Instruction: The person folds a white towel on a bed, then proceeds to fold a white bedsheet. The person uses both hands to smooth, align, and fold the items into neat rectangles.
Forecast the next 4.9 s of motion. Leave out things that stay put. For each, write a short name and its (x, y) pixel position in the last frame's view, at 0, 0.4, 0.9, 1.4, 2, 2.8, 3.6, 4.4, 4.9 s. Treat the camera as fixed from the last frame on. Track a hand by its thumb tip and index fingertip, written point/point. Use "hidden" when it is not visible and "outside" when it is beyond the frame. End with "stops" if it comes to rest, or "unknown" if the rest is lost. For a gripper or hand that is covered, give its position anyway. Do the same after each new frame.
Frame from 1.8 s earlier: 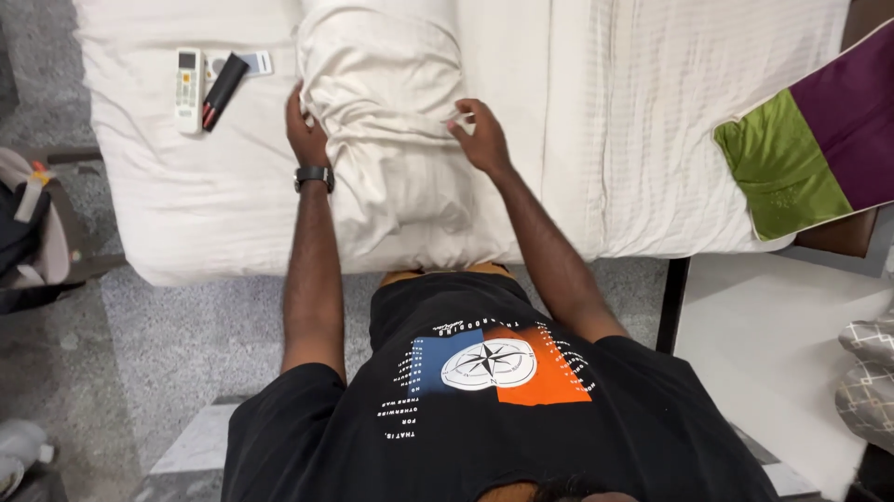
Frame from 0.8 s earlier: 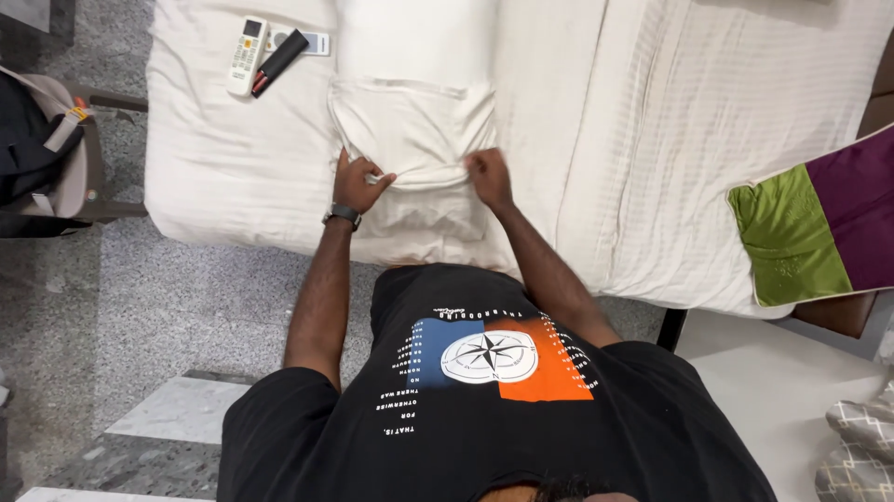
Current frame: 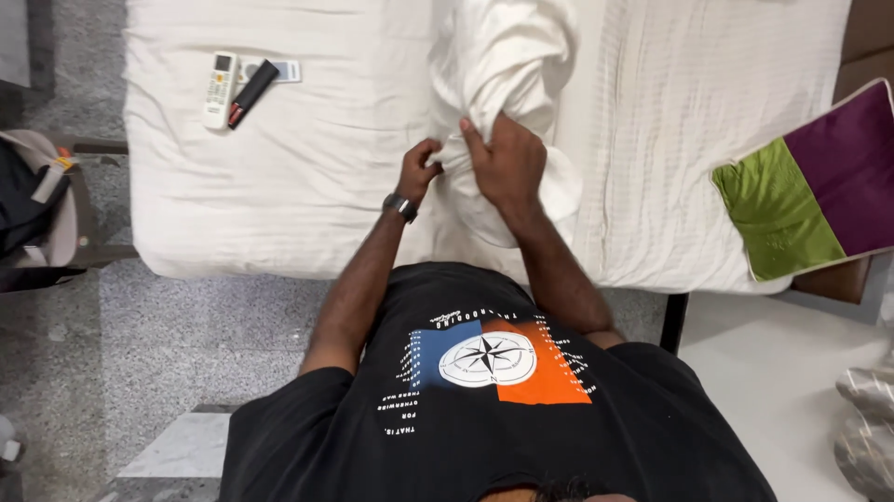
white pillowcase: (503, 119) (512, 130) (530, 107) (520, 117) (520, 121) (509, 125) (514, 113) (502, 130) (514, 113)
white pillow: (503, 56) (521, 84) (538, 74) (536, 79) (530, 87) (534, 46) stops
left hand: (444, 163)/(442, 150) (423, 170)/(425, 170) (485, 152)/(486, 119) (441, 171)/(438, 169) (468, 192)/(460, 165) (428, 184)/(422, 185) (457, 133)/(462, 128) (421, 207)/(420, 207) (472, 124)/(460, 110)
right hand: (464, 122)/(487, 136) (474, 161)/(478, 135) (577, 154)/(587, 151) (542, 192)/(544, 194) (573, 158)/(577, 166) (502, 138)/(508, 120) (558, 167)/(561, 167) (577, 142)/(589, 137) (568, 136)/(571, 141)

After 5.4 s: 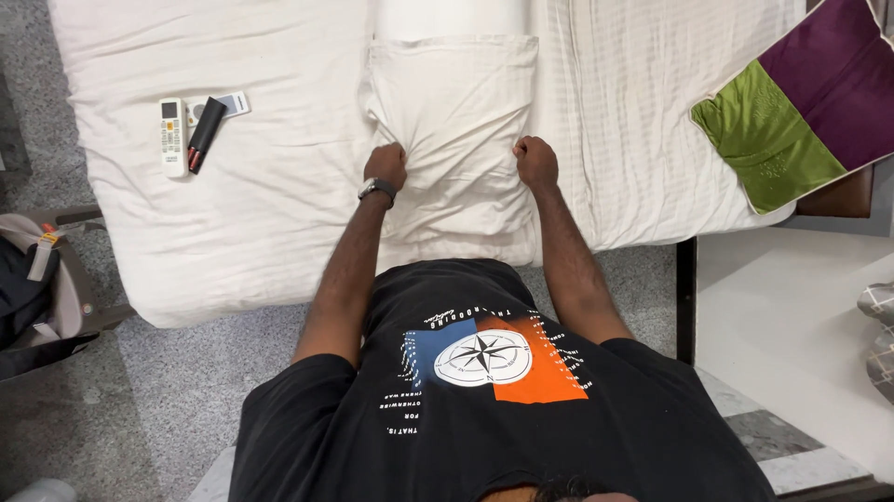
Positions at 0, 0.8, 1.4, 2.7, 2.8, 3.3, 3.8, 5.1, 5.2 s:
white pillowcase: (455, 137) (467, 155) (458, 146) (442, 107) (432, 123) (430, 143) (422, 144) (432, 134) (429, 145)
white pillow: (453, 21) (453, 21) (448, 35) (428, 61) (419, 64) (417, 68) (417, 68) (418, 81) (417, 50)
left hand: (402, 157)/(401, 158) (435, 136)/(431, 112) (429, 174)/(417, 143) (443, 199)/(413, 166) (428, 201)/(407, 179) (394, 159)/(387, 145) (380, 186)/(380, 189) (431, 201)/(425, 187) (426, 202)/(424, 200)
right hand: (514, 146)/(519, 149) (516, 240)/(518, 240) (504, 136)/(517, 136) (388, 139)/(398, 125) (382, 146)/(388, 129) (466, 141)/(469, 119) (463, 200)/(463, 193) (395, 176)/(395, 152) (429, 151)/(432, 131)

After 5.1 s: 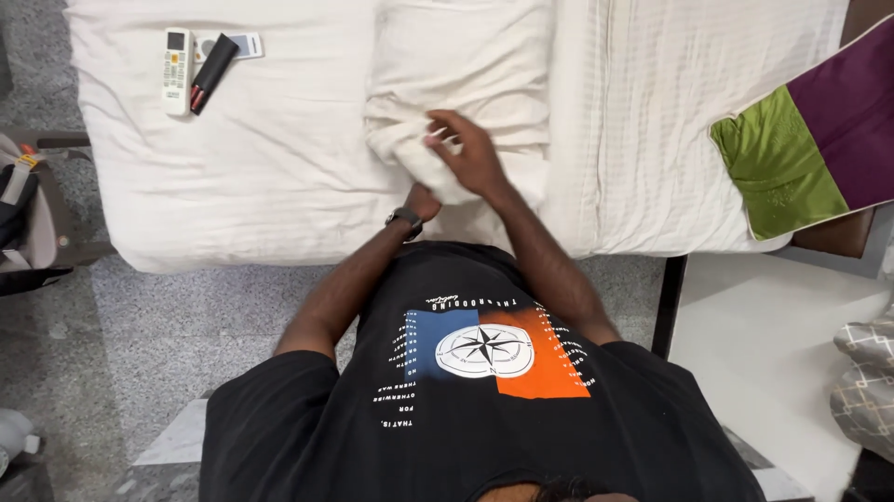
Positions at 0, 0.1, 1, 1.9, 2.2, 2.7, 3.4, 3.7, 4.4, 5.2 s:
white pillowcase: (458, 105) (454, 115) (454, 98) (474, 47) (460, 101) (466, 99) (468, 98) (464, 102) (456, 136) (456, 138)
white pillow: (461, 42) (467, 7) (467, 7) outside outside stops
left hand: (448, 174)/(442, 159) (442, 175)/(439, 172) (400, 130)/(401, 129) (471, 138)/(456, 81) (432, 172)/(434, 168) (442, 95)/(432, 59) (418, 93)/(406, 83) (397, 112)/(397, 105) (385, 166)/(375, 164) (376, 144)/(369, 148)
right hand: (425, 140)/(428, 114) (460, 120)/(467, 98) (494, 133)/(494, 133) (432, 86)/(448, 102) (421, 116)/(422, 97) (505, 93)/(515, 78) (532, 93)/(536, 96) (528, 99)/(529, 106) (515, 166)/(518, 173) (523, 133)/(513, 143)

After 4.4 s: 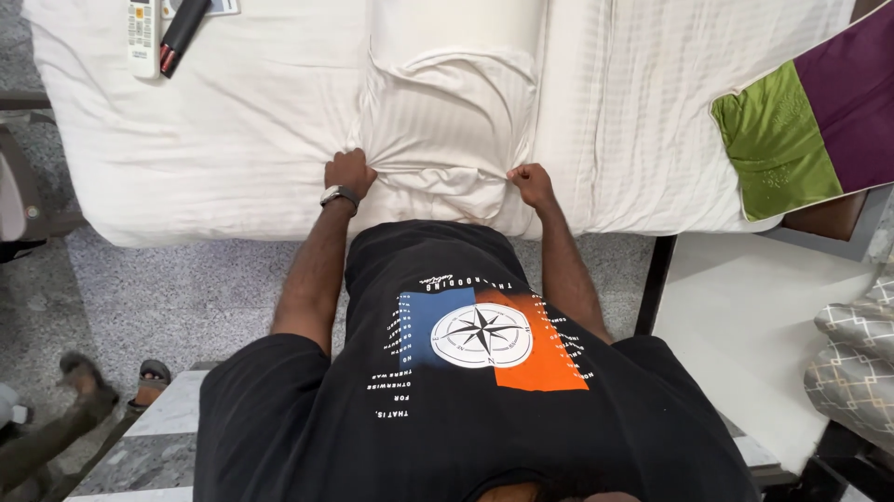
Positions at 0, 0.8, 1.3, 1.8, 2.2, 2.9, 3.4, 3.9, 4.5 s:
white pillowcase: (447, 137) (446, 141) (446, 112) (437, 96) (411, 106) (399, 155) (397, 154) (403, 177) (495, 179)
white pillow: (458, 28) (458, 28) (421, 56) (383, 87) (378, 69) (393, 81) stops
left hand: (371, 168)/(361, 165) (361, 145)/(354, 149) (404, 162)/(369, 103) (458, 164)/(461, 150) (376, 103)/(372, 99) (343, 167)/(346, 170) (320, 123)/(308, 109) (330, 205)/(329, 194) (420, 189)/(423, 187)
right hand: (509, 170)/(512, 177) (518, 137)/(508, 144) (530, 95)/(533, 119) (347, 140)/(361, 127) (464, 98)/(490, 64) (443, 208)/(443, 198) (476, 150)/(488, 123) (472, 182)/(485, 156) (578, 184)/(576, 180)

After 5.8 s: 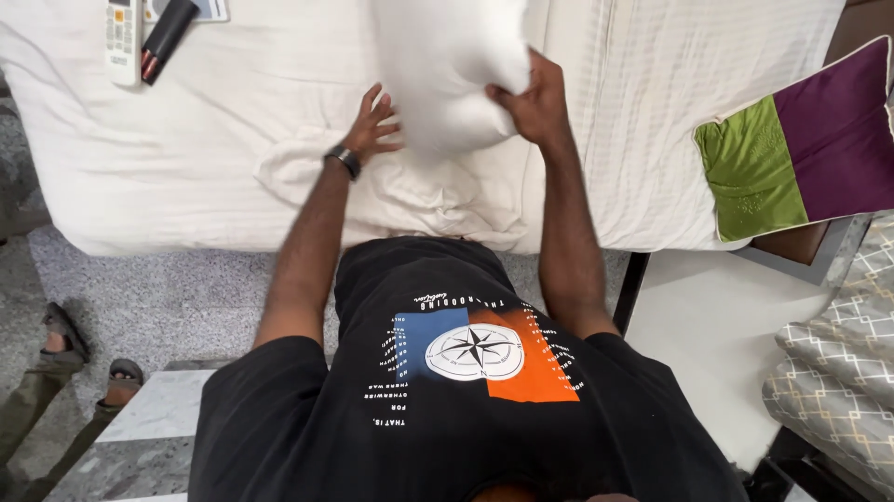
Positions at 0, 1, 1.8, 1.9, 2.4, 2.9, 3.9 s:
white pillowcase: (405, 192) (405, 192) (457, 132) (491, 82) (433, 91) (449, 152) (480, 256)
left hand: (384, 94)/(378, 87) (352, 40)/(328, 9) (345, 84)/(317, 55) (322, 57)/(297, 29) (425, 113)/(431, 104) (419, 195)/(419, 189) (437, 144)/(431, 148)
right hand: (482, 90)/(489, 60) (499, 76)/(519, 62) (585, 135)/(566, 109) (655, 54)/(657, 33) (471, 113)/(479, 89) (453, 182)/(435, 166) (445, 170)/(464, 139)

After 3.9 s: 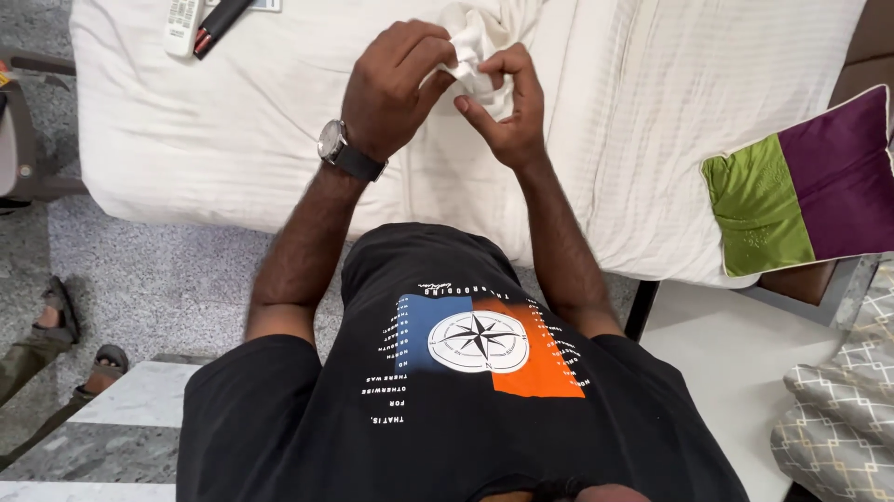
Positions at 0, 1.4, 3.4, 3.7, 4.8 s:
white pillowcase: (482, 56) (451, 62) hidden (547, 0) (470, 66)
left hand: (452, 67)/(447, 61) (344, 6)/outside unknown
right hand: (456, 100)/(476, 70) (490, 144)/(509, 106) unknown

